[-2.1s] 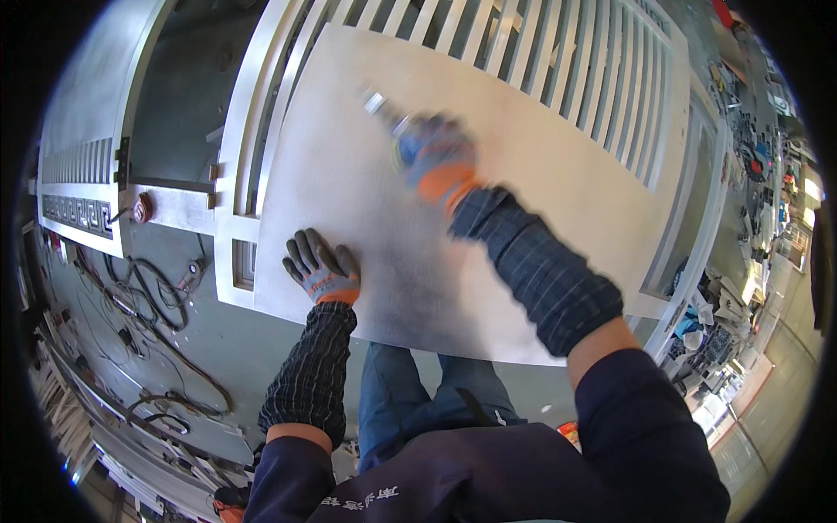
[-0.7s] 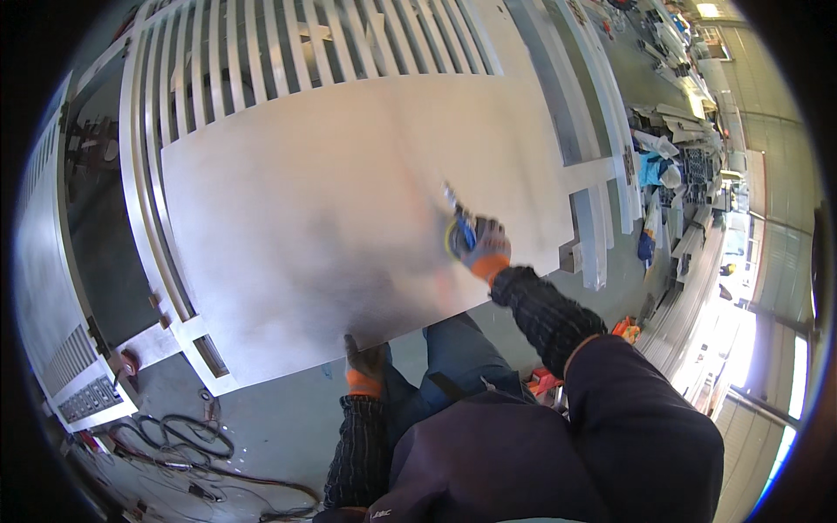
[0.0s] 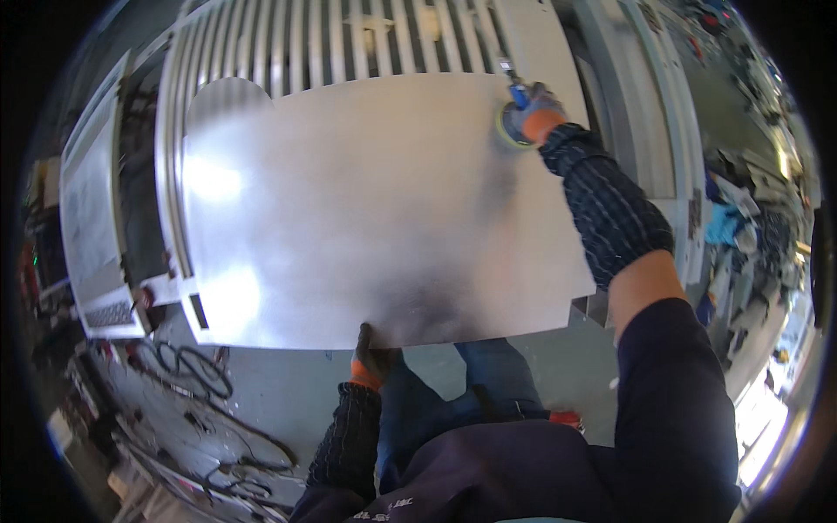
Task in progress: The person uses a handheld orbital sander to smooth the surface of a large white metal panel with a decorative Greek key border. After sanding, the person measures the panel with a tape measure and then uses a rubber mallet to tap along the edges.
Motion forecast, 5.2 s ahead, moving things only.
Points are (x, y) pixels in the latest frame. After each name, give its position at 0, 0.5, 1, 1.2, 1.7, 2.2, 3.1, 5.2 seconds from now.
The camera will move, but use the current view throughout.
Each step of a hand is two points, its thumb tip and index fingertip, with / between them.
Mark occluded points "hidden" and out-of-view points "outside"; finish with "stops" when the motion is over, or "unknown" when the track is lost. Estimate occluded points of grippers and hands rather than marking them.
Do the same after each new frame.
large metal sheet: (373, 203) (380, 222) (398, 373) outside outside (403, 245) (371, 228) (388, 211)
blue and yellow orbital sander: (515, 114) (685, 191) (724, 230) (728, 227) (711, 223) (777, 259) (540, 250) (548, 265)
left hand: (361, 327)/(380, 323) (336, 368)/(362, 354) (232, 486)/(250, 458) outside outside (236, 157)/(252, 169) (387, 201)/(358, 177) (389, 208)/(358, 188)
right hand: (512, 107)/(532, 93) (685, 190)/(707, 163) (733, 226)/(755, 211) (738, 223)/(754, 210) (721, 217)/(735, 207) (789, 262)/(805, 259) (540, 253)/(553, 234) (545, 279)/(552, 252)

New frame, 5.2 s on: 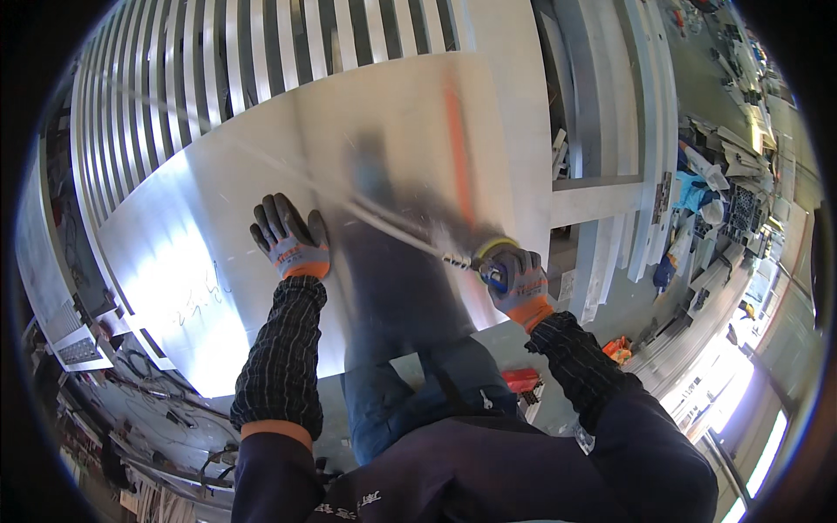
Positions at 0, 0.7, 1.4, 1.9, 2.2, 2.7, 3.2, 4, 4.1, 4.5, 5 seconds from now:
large metal sheet: (307, 216) (307, 216) (326, 210) (312, 187) stops
blue and yellow orbital sander: (494, 268) (502, 226) (494, 268) (522, 222) (502, 298) (475, 302) (380, 327) (362, 317) (414, 302) (475, 261) (470, 240)
left hand: (313, 216)/(276, 197) (313, 208)/(276, 189) (321, 346)/(334, 344) (331, 337)/(334, 347) (266, 289)/(234, 280) (270, 284)/(235, 273) (268, 287)/(233, 273) (276, 287)/(242, 276) (276, 288)/(241, 277) stops
right hand: (491, 283)/(500, 254) (497, 248)/(529, 211) (496, 282)/(522, 254) (517, 230)/(552, 202) (499, 314)/(517, 283) (471, 319)/(494, 293) (372, 352)/(388, 326) (358, 339)/(365, 311) (405, 320)/(431, 292) (471, 271)/(506, 253) (464, 256)/(503, 223)

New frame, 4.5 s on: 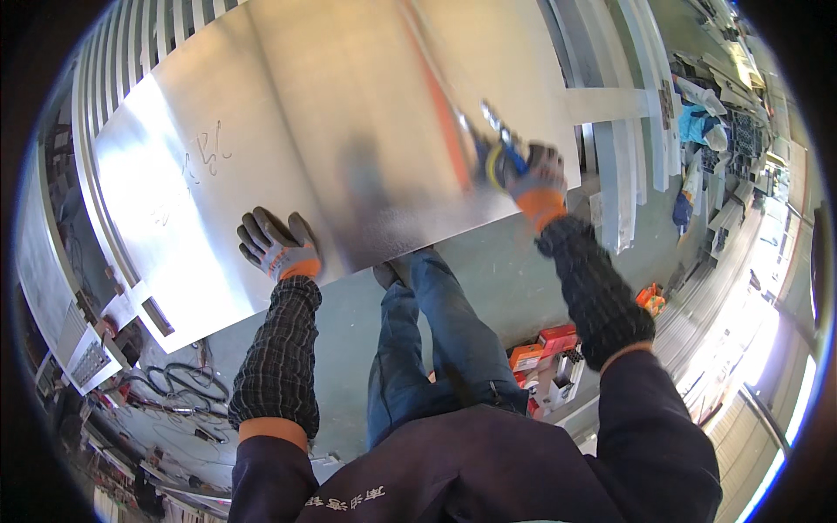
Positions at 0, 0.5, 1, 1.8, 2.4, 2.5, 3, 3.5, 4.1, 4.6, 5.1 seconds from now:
blue and yellow orbital sander: (507, 161) (498, 140) (495, 60) (468, 119) outside outside outside (253, 12) outside (188, 60) outside
left hand: (295, 220)/(255, 209) (294, 222)/(253, 213) (298, 221)/(256, 210) (297, 226)/(258, 213) (302, 226)/(261, 211) (300, 234)/(260, 221) (304, 223)/(266, 212) (310, 226)/(272, 215) (181, 249)/(152, 250) stops
right hand: (505, 171)/(537, 149) (495, 155)/(527, 119) (490, 57)/(522, 34) (478, 142)/(488, 98) outside outside outside (243, 8)/outside outside (177, 67)/(194, 47) outside

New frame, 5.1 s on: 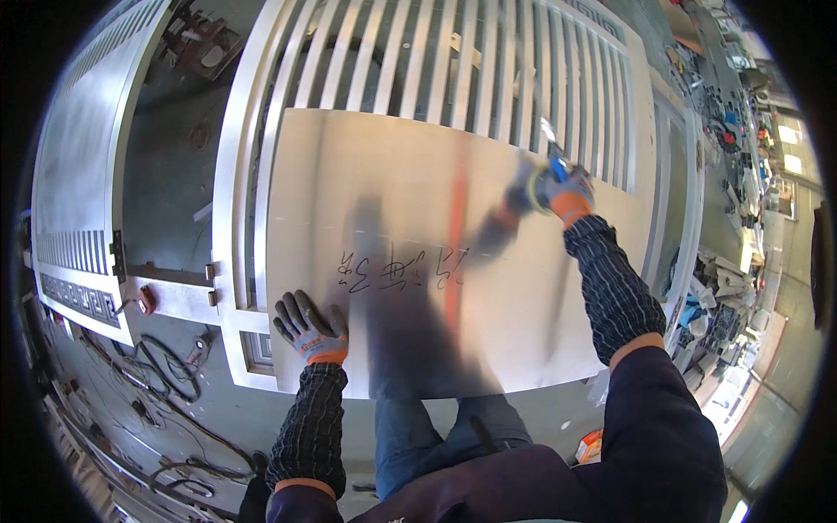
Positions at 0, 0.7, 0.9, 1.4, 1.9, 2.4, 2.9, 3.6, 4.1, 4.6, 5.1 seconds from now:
blue and yellow orbital sander: (551, 182) (353, 120) (448, 143) (308, 105) (308, 109) (324, 162) (287, 239) (278, 309) (276, 275) (303, 228) (296, 301)
left hand: (331, 310)/(295, 292) (340, 308)/(305, 290) (340, 311)/(304, 294) (344, 307)/(311, 289) (347, 306)/(313, 289) (347, 307)/(316, 291) (331, 328)/(297, 308) (287, 359)/(264, 348) (285, 356)/(265, 345) (289, 355)/(271, 342) (311, 414)/(289, 406)
right hand: (543, 170)/(568, 168) (345, 121)/(367, 103) (439, 136)/(465, 122) (297, 100)/(321, 69) (296, 109)/(321, 78) (321, 167)/(331, 126) (290, 245)/(286, 212) (289, 320)/(266, 284) (274, 279)/(269, 238) (293, 228)/(306, 195) (288, 304)/(298, 277)

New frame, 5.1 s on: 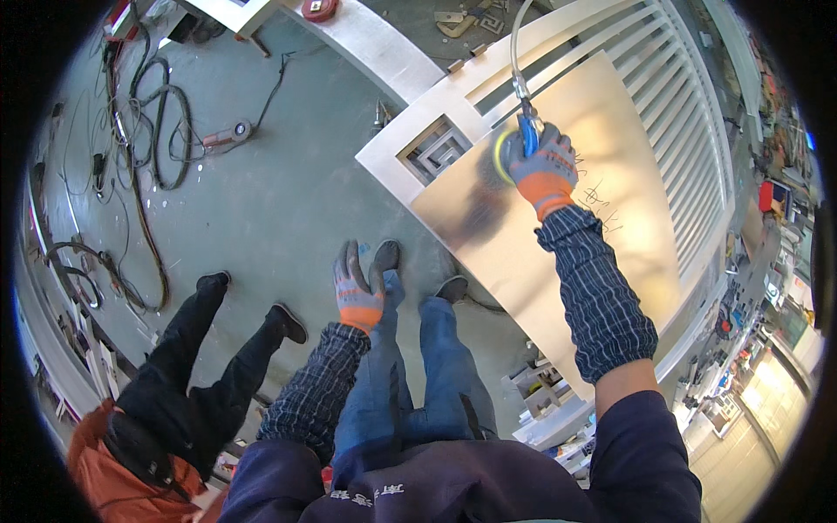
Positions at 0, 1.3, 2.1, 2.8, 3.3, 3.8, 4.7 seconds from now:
blue and yellow orbital sander: (519, 145) (402, 199) (416, 205) (524, 312) (529, 302) (576, 371) (566, 301)
left hand: (377, 268)/(355, 243) (360, 317)/(352, 311) (327, 242)/(307, 227) (397, 154)/(372, 121) (382, 135)/(365, 104) stops
right hand: (515, 141)/(541, 131) (401, 216)/(417, 177) (411, 221)/(431, 190) (513, 326)/(541, 315) (515, 316)/(540, 302) (578, 368)/(584, 380) (557, 306)/(582, 301)

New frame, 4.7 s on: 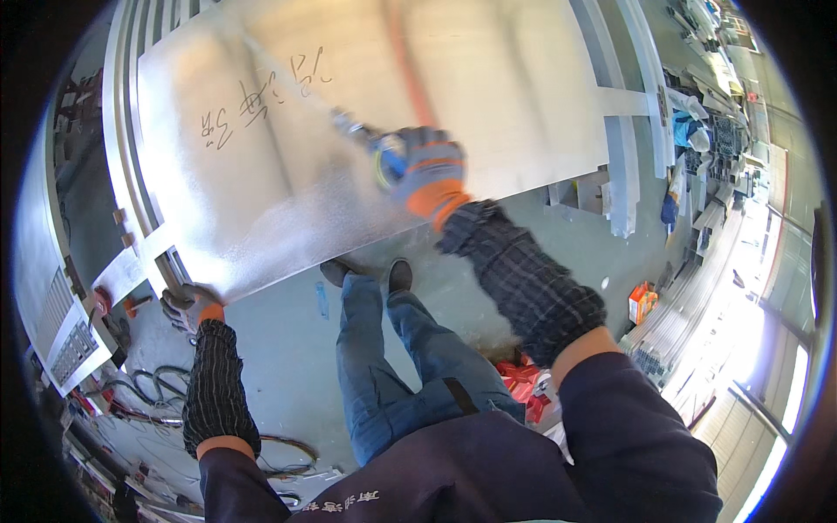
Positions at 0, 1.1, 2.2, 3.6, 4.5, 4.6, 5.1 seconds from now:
blue and yellow orbital sander: (388, 160) (283, 209) (183, 171) (204, 134) (342, 7) (393, 9) (159, 87)
left hand: (185, 286)/(161, 291) (195, 278)/(170, 285) (202, 278)/(176, 284) (199, 233)/(173, 238) (197, 239)/(166, 242) stops
right hand: (389, 176)/(403, 135) (290, 225)/(284, 188) (185, 174)/(176, 124) (213, 137)/(192, 95) (326, 11)/outside (372, 9)/outside (162, 93)/(167, 67)

